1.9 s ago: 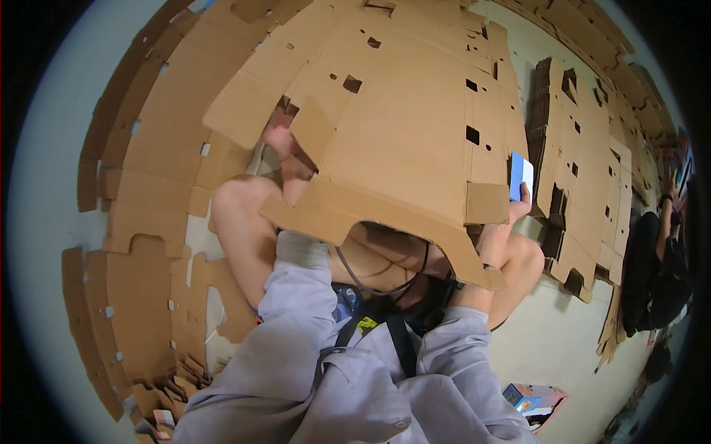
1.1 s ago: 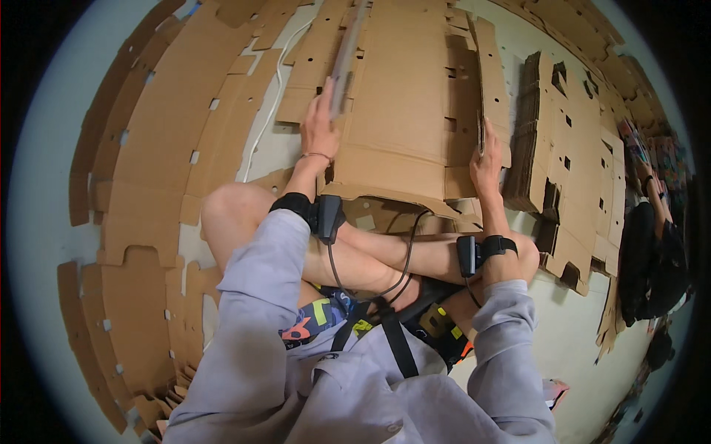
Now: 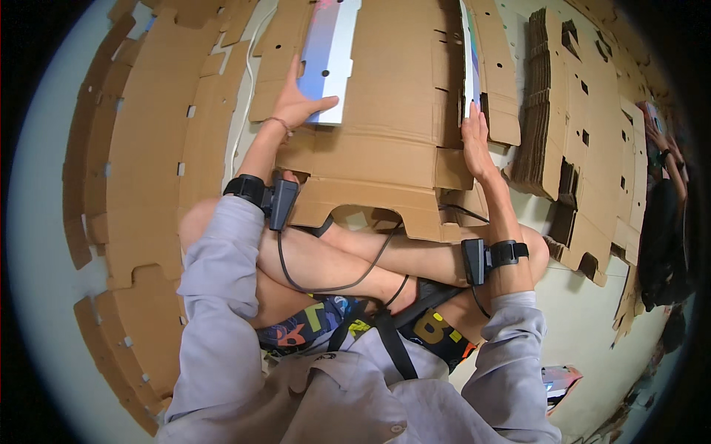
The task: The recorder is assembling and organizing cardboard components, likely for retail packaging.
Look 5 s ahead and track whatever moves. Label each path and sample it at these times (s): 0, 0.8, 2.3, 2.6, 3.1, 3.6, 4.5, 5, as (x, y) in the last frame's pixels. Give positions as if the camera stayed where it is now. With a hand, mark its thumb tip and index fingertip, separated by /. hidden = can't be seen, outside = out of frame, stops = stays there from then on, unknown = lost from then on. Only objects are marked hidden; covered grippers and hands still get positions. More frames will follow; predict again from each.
printed die-cut cardboard box blank: (402, 50) (400, 37) (387, 48) (383, 52) (384, 49) (384, 49) (400, 52) (405, 54)
left hand: (337, 101)/(296, 59) (335, 102)/(325, 68) (312, 110)/(319, 64) (303, 115)/(313, 55) (320, 77)/(303, 49) (323, 74)/(311, 31) (398, 59)/(369, 30) (398, 58)/(369, 30)
right hand: (464, 121)/(474, 106) (457, 116)/(468, 100) (460, 125)/(467, 80) (460, 129)/(461, 67) (457, 127)/(459, 65) (455, 130)/(459, 70) (453, 99)/(459, 74) (452, 73)/(473, 48)

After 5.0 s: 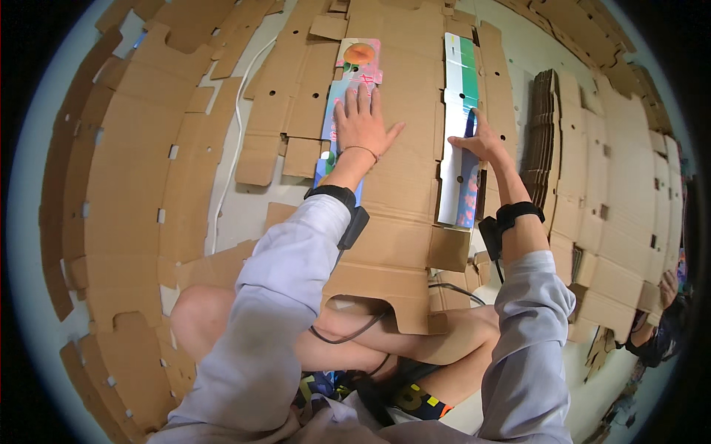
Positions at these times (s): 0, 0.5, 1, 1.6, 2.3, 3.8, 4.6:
printed die-cut cardboard box blank: (407, 117) (406, 116) (408, 118) (409, 117) (389, 122) (393, 160) (594, 101)
left hand: (400, 123)/(373, 87) (398, 122)/(374, 88) (400, 121)/(375, 87) (399, 122)/(377, 87) (384, 117)/(381, 88) (371, 186)/(342, 151) (100, 129)/(103, 103)
right hand: (452, 141)/(476, 113) (449, 135)/(451, 111) (450, 139)/(476, 107) (456, 133)/(482, 94) (393, 101)/(414, 90) (413, 182)/(449, 163) unknown

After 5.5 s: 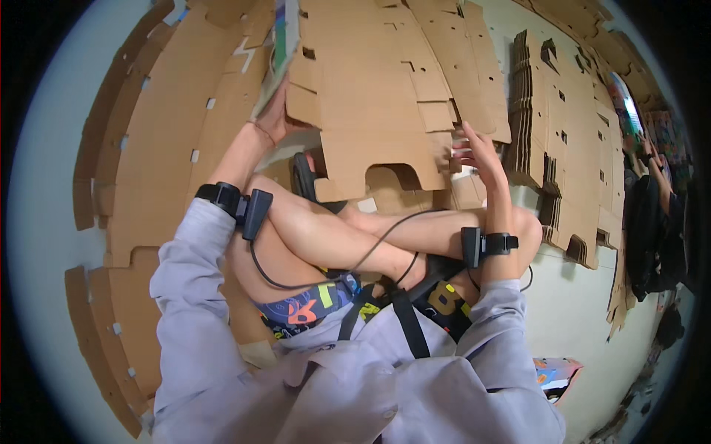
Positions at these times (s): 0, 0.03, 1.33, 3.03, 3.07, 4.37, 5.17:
printed die-cut cardboard box blank: (361, 53) (357, 53) (393, 47) (391, 51) (390, 51) (398, 58) (401, 41)
left hand: (288, 72)/(312, 84) (283, 68)/(313, 81) (370, 111)/(368, 104) (356, 95)/(356, 97) (357, 96)/(360, 99) (370, 119)/(362, 128) (377, 105)/(373, 104)
right hand: (456, 124)/(454, 128) (454, 126)/(449, 135) (476, 119)/(450, 125) (463, 116)/(449, 119) (464, 116)/(448, 120) (448, 130)/(444, 137) (488, 122)/(463, 122)

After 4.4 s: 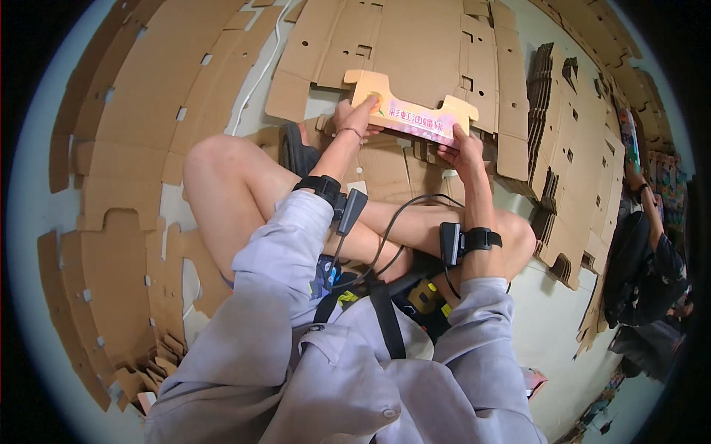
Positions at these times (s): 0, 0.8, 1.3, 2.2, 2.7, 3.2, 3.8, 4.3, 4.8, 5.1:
printed die-cut cardboard box blank: (420, 39) (429, 23) (431, 24) (429, 15) (431, 7) (437, 9) (434, 11) (425, 17) (424, 21) (424, 22)
left hand: (377, 97)/(366, 104) (390, 83)/(385, 81) (384, 87)/(350, 65) (401, 94)/(392, 52) (370, 66)/(350, 42) (373, 57)/(354, 39) (381, 69)/(368, 46) (272, 61)/(260, 53) (301, 45)/(302, 38) (301, 49)/(298, 38)
right hand: (456, 123)/(451, 129) (502, 125)/(475, 119) (466, 121)/(477, 114) (434, 108)/(471, 84) (461, 110)/(489, 88) (467, 103)/(487, 87) (434, 113)/(452, 91) (511, 143)/(517, 137) (510, 141)/(516, 134) (524, 139)/(521, 134)

